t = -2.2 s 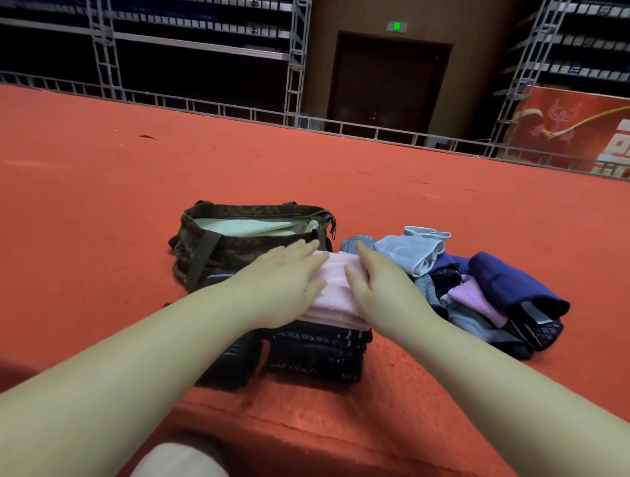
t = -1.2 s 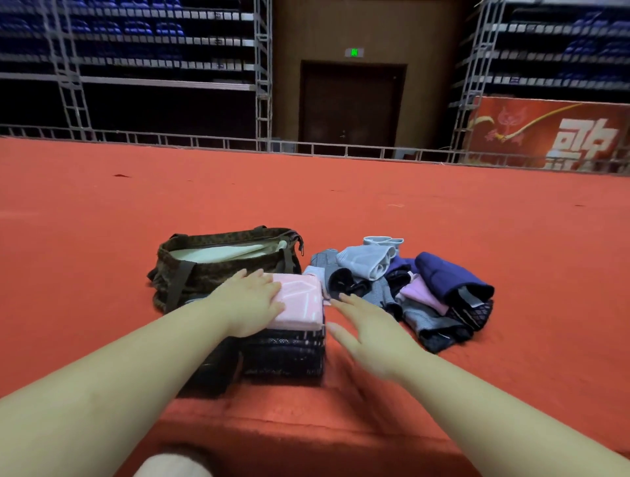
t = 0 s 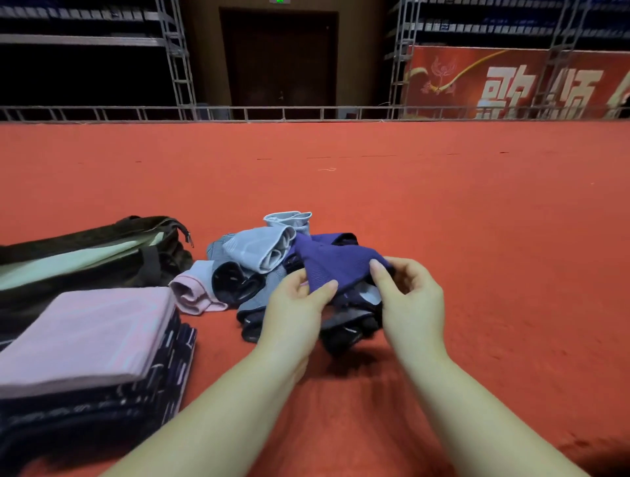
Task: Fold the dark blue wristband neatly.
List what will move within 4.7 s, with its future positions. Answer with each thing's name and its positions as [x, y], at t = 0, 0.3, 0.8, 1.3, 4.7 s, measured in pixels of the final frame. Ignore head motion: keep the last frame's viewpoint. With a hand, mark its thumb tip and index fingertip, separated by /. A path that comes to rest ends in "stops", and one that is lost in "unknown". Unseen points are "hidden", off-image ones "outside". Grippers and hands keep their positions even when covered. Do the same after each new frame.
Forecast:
dark blue wristband with purple lines: [340, 268] [286, 406] outside outside outside
left hand: [331, 286]/[337, 271] [269, 418]/[277, 390] outside outside outside
right hand: [375, 262]/[375, 263] [322, 381]/[320, 393] outside outside outside

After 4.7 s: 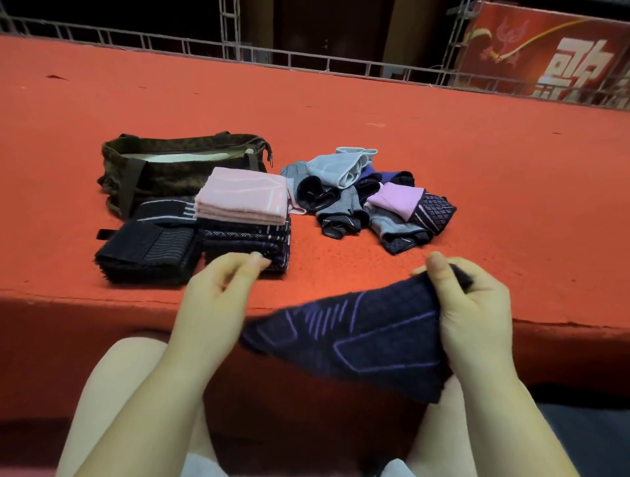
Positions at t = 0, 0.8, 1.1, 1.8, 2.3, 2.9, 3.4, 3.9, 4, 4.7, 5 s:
dark blue wristband with purple lines: [359, 334] [364, 324] [354, 305] [384, 291] [378, 292] [382, 280] [366, 293] [397, 338] [395, 336] [351, 299] [380, 293]
left hand: [265, 249]/[275, 258] [356, 321]/[335, 305] [307, 282]/[297, 285] [295, 260]/[300, 268] [351, 333]/[351, 312] [365, 327]/[351, 310] [345, 289]/[337, 282] [322, 262]/[315, 261] [321, 256]/[304, 259] [273, 248]/[269, 255] [297, 276]/[289, 243]
right hand: [422, 243]/[406, 282] [399, 231]/[400, 259] [431, 237]/[432, 265] [447, 230]/[447, 254] [371, 300]/[367, 276] [357, 325]/[358, 311] [372, 298]/[377, 298] [401, 281]/[400, 291] [399, 282]/[399, 290] [433, 268]/[434, 280] [433, 241]/[435, 238]

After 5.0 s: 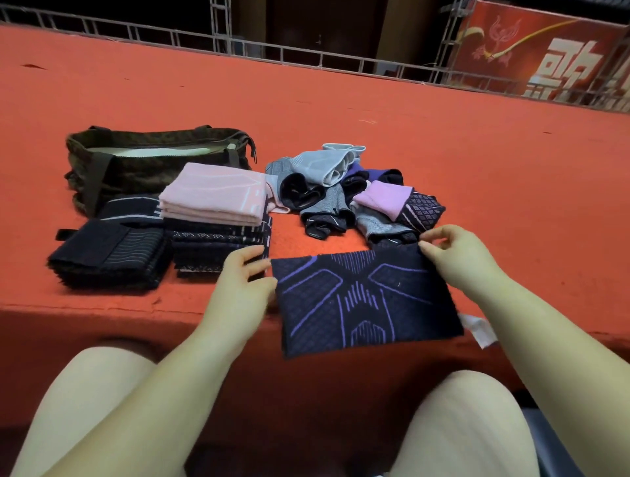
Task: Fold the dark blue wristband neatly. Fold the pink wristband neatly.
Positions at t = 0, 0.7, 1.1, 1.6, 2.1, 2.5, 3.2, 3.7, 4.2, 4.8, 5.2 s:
dark blue wristband with purple lines: [362, 298] [373, 299] [371, 301] [379, 316] [373, 313] [314, 303] [241, 194] [234, 186] [236, 200] [251, 193] [216, 185]
left hand: [273, 280]/[266, 245] [336, 318]/[305, 325] [350, 287]/[352, 276] [368, 279]/[349, 280] [386, 296]/[388, 288] [323, 251]/[330, 258] [202, 154]/[210, 160] [192, 154]/[186, 172] [211, 188]/[214, 162] [240, 174]/[241, 178] [361, 239]/[366, 226]
right hand: [419, 243]/[421, 239] [325, 332]/[328, 335] [360, 318]/[368, 300] [412, 297]/[427, 277] [384, 289]/[395, 291] [328, 272]/[362, 276] [253, 154]/[254, 157] [240, 160]/[258, 143] [217, 192]/[227, 168] [285, 223]/[297, 197] [387, 243]/[396, 230]

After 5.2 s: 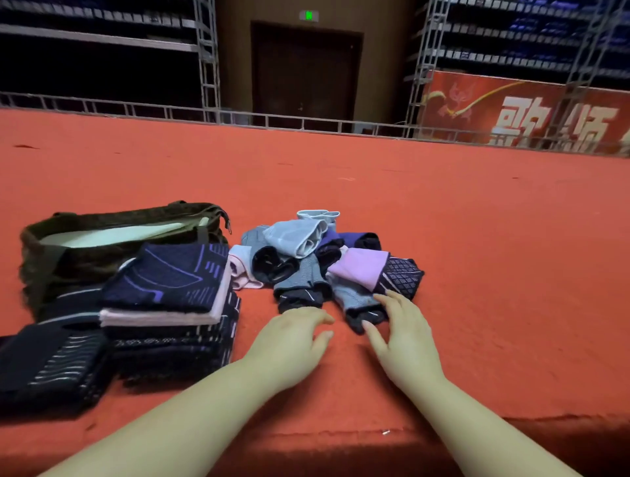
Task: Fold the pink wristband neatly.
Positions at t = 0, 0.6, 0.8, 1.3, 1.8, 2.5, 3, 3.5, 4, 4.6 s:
black and pink patterned wristband: [376, 270] [382, 270] [382, 272] [334, 394] outside [280, 473] [272, 459] [291, 435] [325, 389] [318, 393]
left hand: [334, 324]/[340, 305] [371, 290]/[366, 290] [370, 274]/[365, 278] [314, 350]/[326, 351] [275, 459]/[256, 448] [190, 421]/[211, 446] [119, 395]/[151, 402] [133, 376]/[167, 397] [314, 420]/[298, 379] [286, 380]/[292, 386]
right hand: [365, 323]/[374, 304] [387, 290]/[389, 293] [398, 268]/[397, 271] [337, 372]/[358, 337] [293, 441]/[286, 463] [353, 424]/[337, 452] [411, 397]/[392, 428] [421, 373]/[410, 408] [365, 347]/[378, 334] [341, 388]/[351, 386]

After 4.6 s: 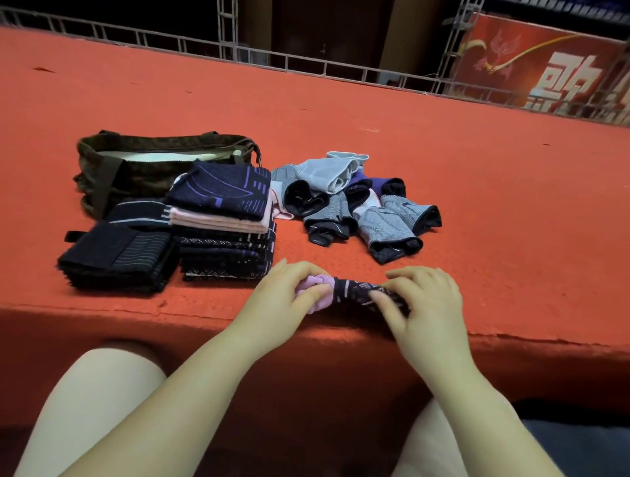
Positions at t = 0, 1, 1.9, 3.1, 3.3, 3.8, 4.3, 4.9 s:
black and pink patterned wristband: [352, 293] [349, 277] [372, 284] [352, 284] [360, 291] [384, 311] [352, 314] [357, 315]
left hand: [325, 282]/[330, 286] [278, 271]/[268, 255] [251, 259]/[252, 246] [304, 282]/[304, 288] [327, 274]/[325, 263] [291, 260]/[280, 255] [249, 246]/[252, 239] [324, 331]/[325, 315]
right hand: [372, 291]/[377, 294] [411, 219]/[408, 242] [440, 231]/[433, 258] [374, 297]/[370, 296] [376, 270]/[377, 274] [411, 257]/[412, 276] [406, 301]/[427, 305] [378, 292]/[385, 272]

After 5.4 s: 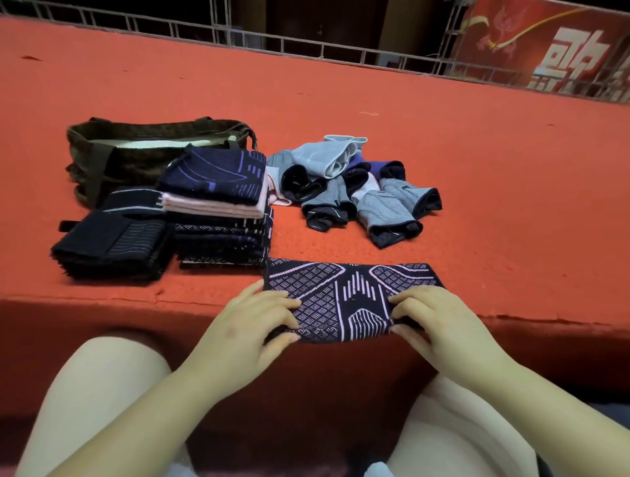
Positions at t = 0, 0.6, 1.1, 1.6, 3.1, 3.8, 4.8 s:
black and pink patterned wristband: [354, 301] [384, 281] [358, 283] [366, 280] [389, 293] [319, 340] [235, 175]
left hand: [300, 335]/[294, 331] [301, 226]/[324, 223] [343, 295]/[331, 255] [294, 307]/[294, 309] [369, 280]/[360, 242] [313, 298]/[328, 299] [202, 153]/[217, 152]
right hand: [389, 326]/[396, 321] [415, 234]/[439, 239] [363, 292]/[367, 255] [301, 330]/[320, 272] [413, 282]/[428, 269] [349, 314]/[358, 262] [260, 169]/[286, 144]

